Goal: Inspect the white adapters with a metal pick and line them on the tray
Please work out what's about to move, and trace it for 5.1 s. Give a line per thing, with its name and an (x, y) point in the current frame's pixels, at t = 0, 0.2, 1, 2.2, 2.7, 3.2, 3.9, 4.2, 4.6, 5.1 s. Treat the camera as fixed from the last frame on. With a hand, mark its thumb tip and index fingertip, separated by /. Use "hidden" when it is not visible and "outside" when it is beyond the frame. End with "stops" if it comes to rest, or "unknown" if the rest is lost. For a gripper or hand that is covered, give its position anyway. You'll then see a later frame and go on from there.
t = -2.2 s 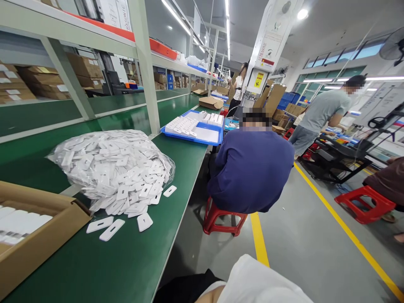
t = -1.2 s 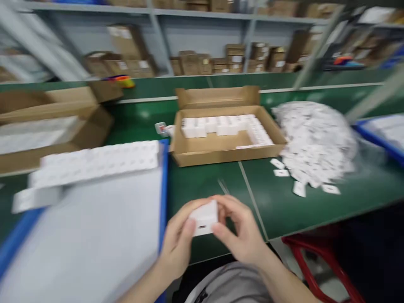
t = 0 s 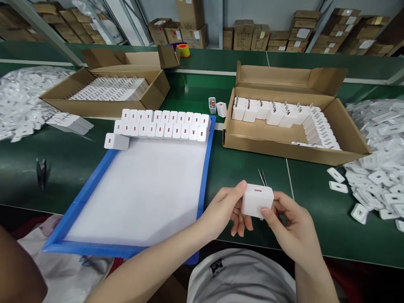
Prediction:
white USB adapter: (257, 200) (257, 202) (254, 209) (277, 232) (277, 243) (281, 236) (225, 168) (194, 151) (198, 150) (195, 153)
left hand: (247, 178)/(256, 216) (248, 179)/(256, 218) (252, 185)/(260, 208) (275, 267)/(275, 211) (276, 277)/(273, 217) (283, 285)/(273, 217) (225, 167)/(223, 171) (196, 150)/(195, 157) (202, 149)/(200, 155) (201, 150)/(195, 146)
right hand: (259, 207)/(257, 206) (261, 207)/(259, 207) (258, 226)/(264, 196) (295, 276)/(292, 214) (287, 284)/(291, 220) (293, 255)/(292, 219) (281, 212)/(283, 190) (272, 215)/(271, 193) (272, 217)/(267, 199) (273, 215)/(266, 197)

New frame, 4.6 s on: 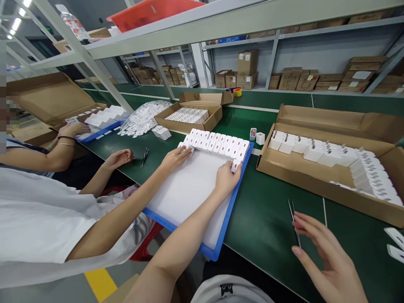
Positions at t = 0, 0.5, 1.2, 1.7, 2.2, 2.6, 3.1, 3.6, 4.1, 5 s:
white USB adapter body: hidden hidden (342, 183) (338, 179) (319, 199) (289, 223) (282, 226) (286, 229) (287, 236) (280, 236)
left hand: (240, 165)/(236, 170) (240, 164)/(236, 161) (269, 202)/(272, 202) (268, 203)/(271, 204) (285, 230)/(287, 192) (283, 219)/(294, 203) (285, 222)/(299, 211) (282, 221)/(303, 214) (283, 218)/(304, 241) (287, 235)/(296, 236)
right hand: (296, 243)/(293, 223) (298, 242)/(292, 222) (347, 176)/(341, 174) (322, 174)/(324, 176) (333, 186)/(317, 181) (293, 208)/(283, 202) (291, 221)/(289, 211) (290, 235)/(297, 225) (293, 246)/(285, 233) (288, 243)/(296, 237)

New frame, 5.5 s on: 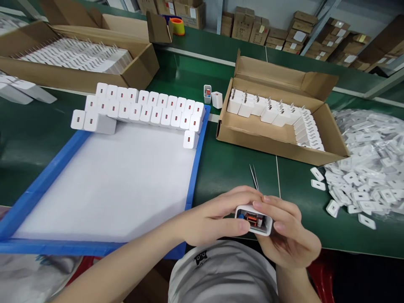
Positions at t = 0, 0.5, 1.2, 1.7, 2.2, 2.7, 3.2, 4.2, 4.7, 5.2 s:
white USB adapter body: (254, 220) (249, 213) (249, 206) (247, 206) (246, 205) (246, 206) (247, 207) (250, 206) (242, 194) (247, 203)
white slotted adapter cap: (318, 184) (318, 184) (318, 184) (309, 185) (308, 189) (309, 196) (256, 213) (254, 209) (245, 195) (249, 206)
metal tweezers (pick): (254, 178) (254, 178) (254, 178) (254, 178) (254, 178) (254, 178) (254, 178) (254, 178) (255, 183) (267, 190)
left hand: (257, 230)/(270, 220) (255, 221)/(267, 213) (250, 191)/(259, 202) (250, 187)/(260, 200) (250, 185)/(259, 200) (252, 186)/(260, 200) (252, 184)/(260, 205) (252, 198)/(263, 202) (239, 179)/(248, 188) (243, 196)/(253, 194)
right hand: (257, 220)/(268, 229) (258, 218)/(247, 217) (313, 179)/(313, 180) (309, 185)/(304, 179) (311, 192)/(302, 184) (308, 198)/(301, 190) (263, 217)/(256, 219) (259, 217)/(256, 210) (256, 188)/(258, 185) unknown

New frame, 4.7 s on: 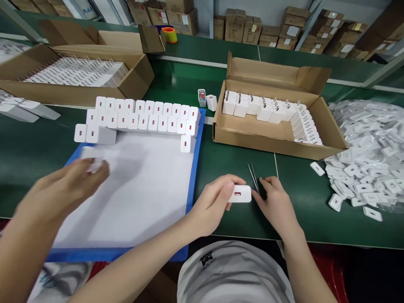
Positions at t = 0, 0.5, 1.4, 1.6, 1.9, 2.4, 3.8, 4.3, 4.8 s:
white USB adapter body: (239, 193) (243, 202) (245, 206) (245, 206) (245, 207) (245, 210) (239, 201) stops
white slotted adapter cap: (239, 194) (243, 205) (245, 210) (245, 210) (245, 210) (244, 215) (239, 203) stops
metal tweezers (pick): (254, 181) (265, 188) (316, 221) (312, 217) (316, 239) (311, 219) (277, 194) (275, 187) (282, 194)
left hand: (234, 178)/(245, 187) (239, 195)/(250, 192) (243, 198)/(252, 198) (243, 198)/(252, 199) (241, 200)/(252, 198) (244, 204)/(252, 200) (238, 194)/(247, 196) (238, 193)/(248, 192) (240, 189)/(248, 192)

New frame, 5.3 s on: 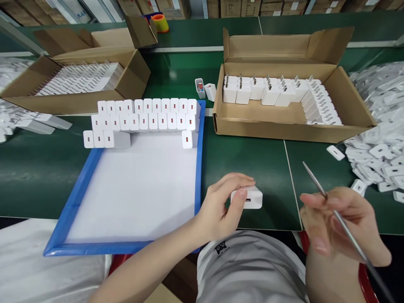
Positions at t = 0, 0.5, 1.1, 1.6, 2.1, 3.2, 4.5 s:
white slotted adapter cap: (248, 200) (249, 203) (250, 206) (249, 203) (246, 204) (247, 201) (257, 203)
metal tweezers (pick): (341, 221) (336, 209) (331, 197) (333, 217) hidden (251, 170) (251, 170)
right hand: (326, 212)/(324, 207) (283, 208)/(277, 210) (271, 202)/(263, 205) (288, 212)/(276, 209) unknown

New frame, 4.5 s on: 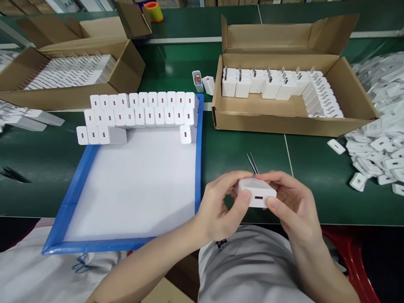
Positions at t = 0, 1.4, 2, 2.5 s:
white USB adapter body: (257, 192) (245, 181) stops
white slotted adapter cap: (259, 198) (249, 185) stops
metal tweezers (pick): (253, 164) (285, 167) (297, 182) (322, 213)
left hand: (252, 192)/(255, 179) (249, 180)/(246, 172) stops
right hand: (263, 199)/(259, 180) (284, 170)/(276, 170) unknown

